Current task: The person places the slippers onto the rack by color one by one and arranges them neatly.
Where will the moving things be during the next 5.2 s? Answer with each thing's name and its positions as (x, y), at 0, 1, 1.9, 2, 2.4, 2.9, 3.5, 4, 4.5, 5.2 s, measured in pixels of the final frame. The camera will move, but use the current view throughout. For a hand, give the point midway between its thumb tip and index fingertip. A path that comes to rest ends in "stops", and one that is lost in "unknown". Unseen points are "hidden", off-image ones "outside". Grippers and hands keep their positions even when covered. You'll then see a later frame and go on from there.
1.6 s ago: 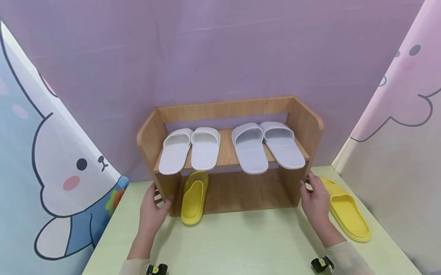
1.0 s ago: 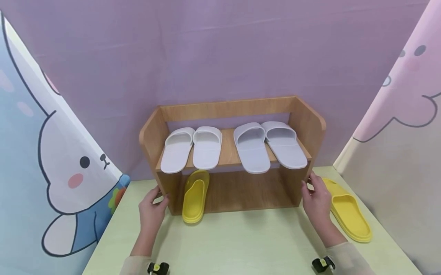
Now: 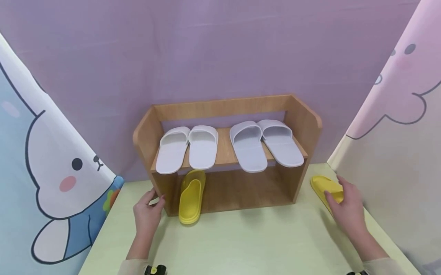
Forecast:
yellow slipper: (332, 199) (335, 201) (335, 198) (335, 194) (335, 185) (338, 175) (342, 166) (347, 163) (340, 163) (320, 167)
right hand: (331, 185) (343, 207) (344, 206) (344, 204) (343, 198) (343, 192) (344, 185) (347, 184) (343, 184) (327, 187)

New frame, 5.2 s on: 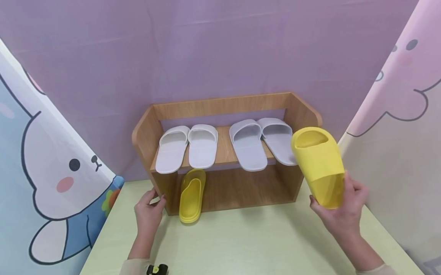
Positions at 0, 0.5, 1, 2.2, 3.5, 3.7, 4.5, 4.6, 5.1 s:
yellow slipper: (320, 167) (307, 171) (290, 179) (248, 199) (235, 191) (234, 189) (231, 185) (229, 185) (226, 184)
right hand: (328, 186) (318, 190) (304, 196) (268, 213) (248, 203) (247, 201) (239, 195) (237, 194) (233, 194)

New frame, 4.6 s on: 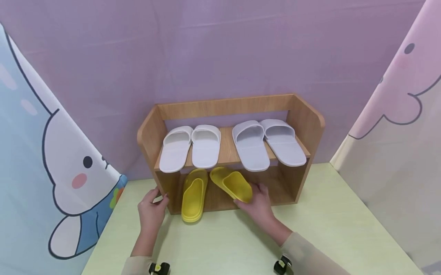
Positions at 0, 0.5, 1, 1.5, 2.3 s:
yellow slipper: (232, 185) (229, 184) (226, 188) (223, 192) (219, 193)
right hand: (239, 195) (235, 195) (233, 203) (227, 210) (221, 210)

